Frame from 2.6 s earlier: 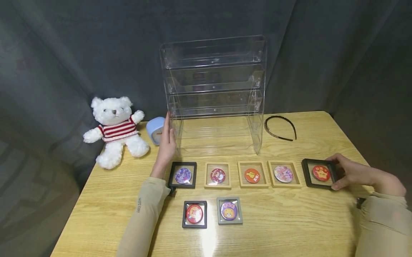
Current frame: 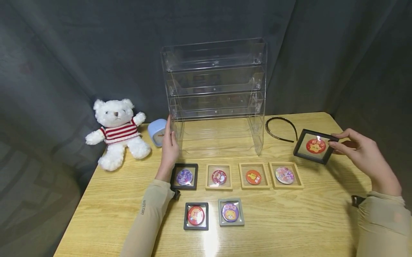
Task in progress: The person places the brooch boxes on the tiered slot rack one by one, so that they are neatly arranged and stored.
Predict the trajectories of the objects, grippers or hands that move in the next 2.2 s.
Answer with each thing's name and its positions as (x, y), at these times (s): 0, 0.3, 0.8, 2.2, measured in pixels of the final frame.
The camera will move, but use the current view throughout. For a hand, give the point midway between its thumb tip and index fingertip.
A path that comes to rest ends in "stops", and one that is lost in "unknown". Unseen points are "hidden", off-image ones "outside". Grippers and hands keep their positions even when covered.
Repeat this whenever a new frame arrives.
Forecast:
black frame box with red star brooch: (315, 146) (308, 141) (295, 126) (262, 76)
right hand: (338, 143) (331, 139) (318, 121) (282, 66)

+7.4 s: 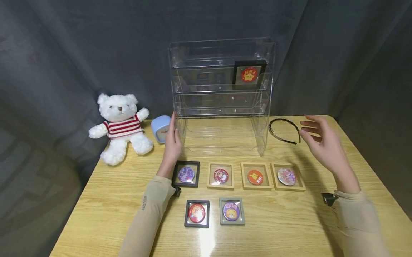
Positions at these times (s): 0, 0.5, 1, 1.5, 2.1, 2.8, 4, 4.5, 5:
yellow frame box with pink brooch: (286, 177) (286, 177) (286, 177) (286, 177) (286, 176) (286, 175) (288, 165) (285, 150) (277, 134)
right hand: (308, 124) (311, 144) (301, 162) (298, 174) (296, 176) (296, 173) (304, 158) (301, 143) (295, 126)

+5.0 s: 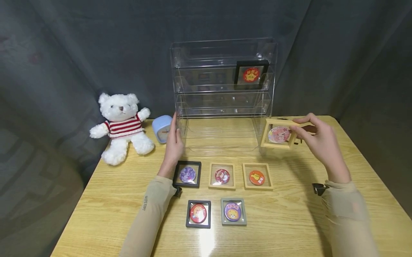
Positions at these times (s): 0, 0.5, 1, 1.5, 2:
yellow frame box with pink brooch: (279, 134) (267, 119) (256, 106) (249, 99) (239, 90)
right hand: (297, 126) (285, 111) (274, 97) (265, 87) (256, 78)

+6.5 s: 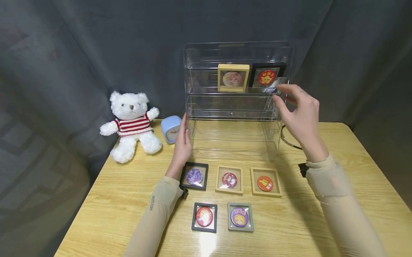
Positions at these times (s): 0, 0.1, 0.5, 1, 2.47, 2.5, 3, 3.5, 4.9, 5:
yellow frame box with orange brooch: (265, 183) (265, 183) (265, 183) (265, 183) (265, 183) (265, 183) (266, 182) (266, 179) (262, 157) (260, 153)

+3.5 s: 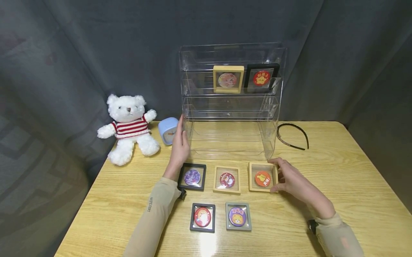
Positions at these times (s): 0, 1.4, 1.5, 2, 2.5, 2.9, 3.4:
yellow frame box with orange brooch: (263, 178) (258, 157) (256, 152) (244, 126) (232, 108) (228, 99) (220, 85)
right hand: (272, 177) (274, 149) (272, 145) (261, 118) (247, 97) (242, 87) (236, 73)

